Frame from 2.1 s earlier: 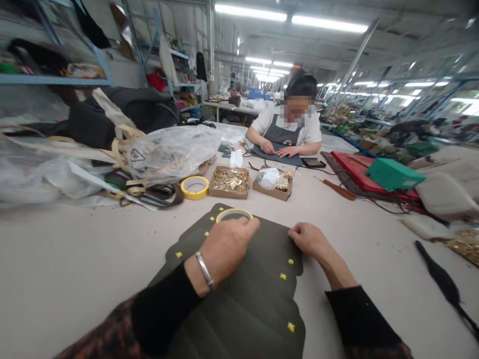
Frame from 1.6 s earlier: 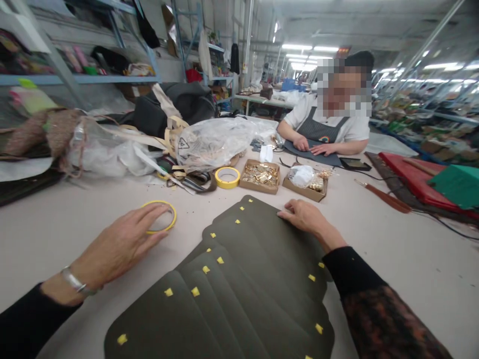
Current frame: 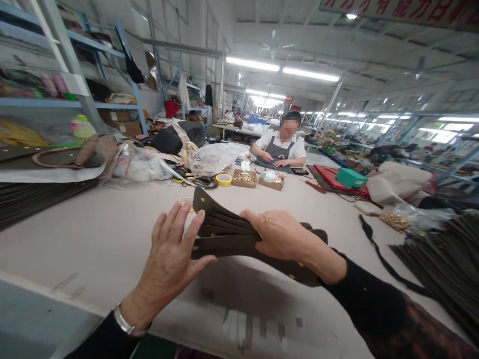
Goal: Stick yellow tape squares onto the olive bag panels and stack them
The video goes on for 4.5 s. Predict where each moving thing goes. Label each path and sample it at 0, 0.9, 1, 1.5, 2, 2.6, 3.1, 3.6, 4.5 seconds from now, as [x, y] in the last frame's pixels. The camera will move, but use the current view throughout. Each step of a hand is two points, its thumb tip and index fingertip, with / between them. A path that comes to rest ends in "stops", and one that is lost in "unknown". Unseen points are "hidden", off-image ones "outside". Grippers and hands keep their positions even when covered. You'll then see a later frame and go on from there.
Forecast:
stack of olive bag panels: [251, 242] [249, 248] [251, 248] [246, 251] [240, 240] [230, 238] stops
left hand: [210, 251]/[206, 216] [224, 246]/[238, 220] [231, 243]/[237, 223] [233, 246]/[238, 235] [237, 244]/[242, 235] stops
right hand: [261, 242]/[246, 223] [268, 256]/[262, 231] [271, 260]/[268, 237] [355, 260]/[344, 238] [314, 252]/[307, 234] [300, 254]/[295, 246] [293, 238]/[284, 239] [279, 247]/[274, 244] [281, 244]/[272, 239]

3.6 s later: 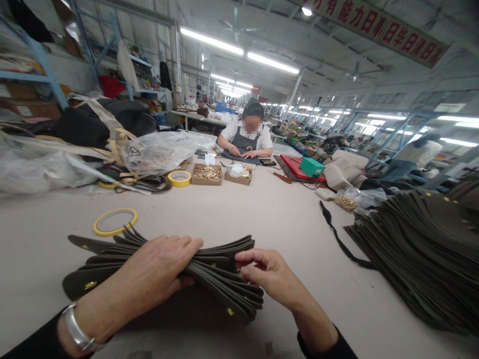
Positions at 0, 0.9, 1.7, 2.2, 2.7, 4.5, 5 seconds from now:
stack of olive bag panels: [172, 269] [173, 267] [175, 266] [175, 263] hidden [136, 275] [138, 282]
single olive bag panel: hidden hidden hidden hidden hidden [106, 257] [95, 257]
right hand: [240, 270]/[236, 262] [243, 263]/[234, 255] [251, 256]/[249, 262] [258, 249]/[255, 253] [274, 243]/[266, 241] [75, 249]/[92, 243] [61, 243]/[86, 247]

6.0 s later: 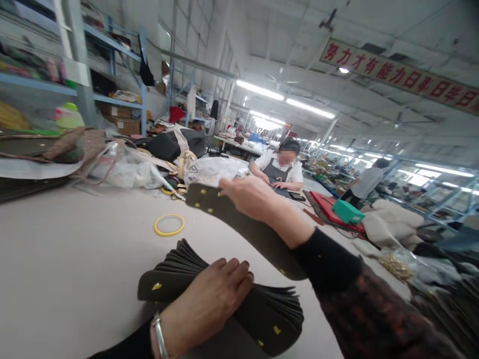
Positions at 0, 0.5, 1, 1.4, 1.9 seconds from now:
stack of olive bag panels: [221, 297] [227, 292] [228, 292] [228, 288] [227, 287]
single olive bag panel: [247, 227] [242, 263] [246, 262] [252, 260] [255, 253]
left hand: [238, 294]/[255, 277] [236, 286]/[249, 275] [234, 288]/[250, 275] [234, 285]/[250, 276] [232, 285]/[245, 274]
right hand: [229, 191]/[226, 191] [228, 245]/[234, 255] [236, 248]/[238, 259] [240, 247]/[235, 250] [262, 259]/[245, 263]

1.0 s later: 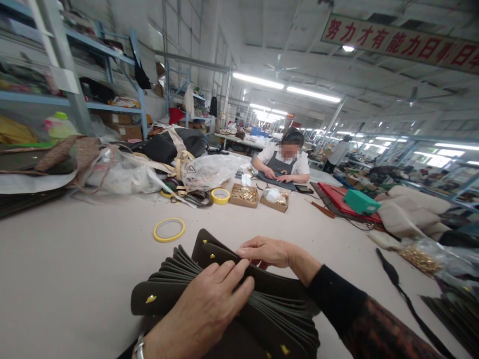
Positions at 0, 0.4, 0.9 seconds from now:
single olive bag panel: [247, 269] [254, 266] [257, 258]
right hand: [235, 254]/[239, 265] [241, 252]/[236, 255] [265, 264]/[247, 269]

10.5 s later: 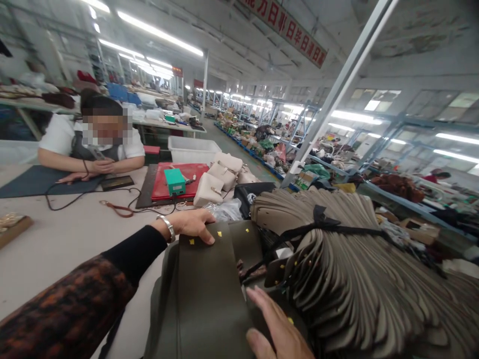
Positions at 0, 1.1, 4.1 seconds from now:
stack of olive bag panels: [210, 299] [207, 308] [193, 318]
black fabric tie strip: [253, 269] [225, 276] [147, 342]
left hand: [212, 243]/[214, 238] [209, 246]/[213, 239] [173, 348]/[186, 336]
right hand: [260, 328]/[258, 295] [213, 293]/[216, 299] [198, 300]/[197, 312]

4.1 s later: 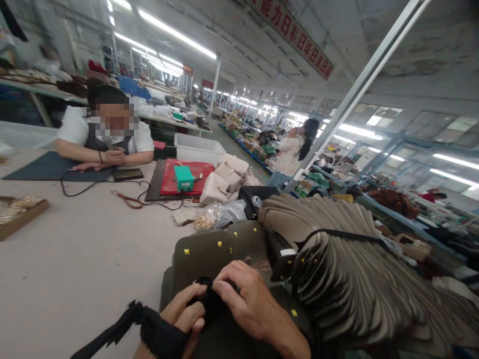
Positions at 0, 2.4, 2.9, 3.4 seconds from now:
black fabric tie strip: [176, 314] [172, 313] [156, 317] [156, 309]
right hand: [219, 283]/[217, 294] [194, 262]/[195, 297] [185, 276]/[196, 307] [198, 268]/[209, 301]

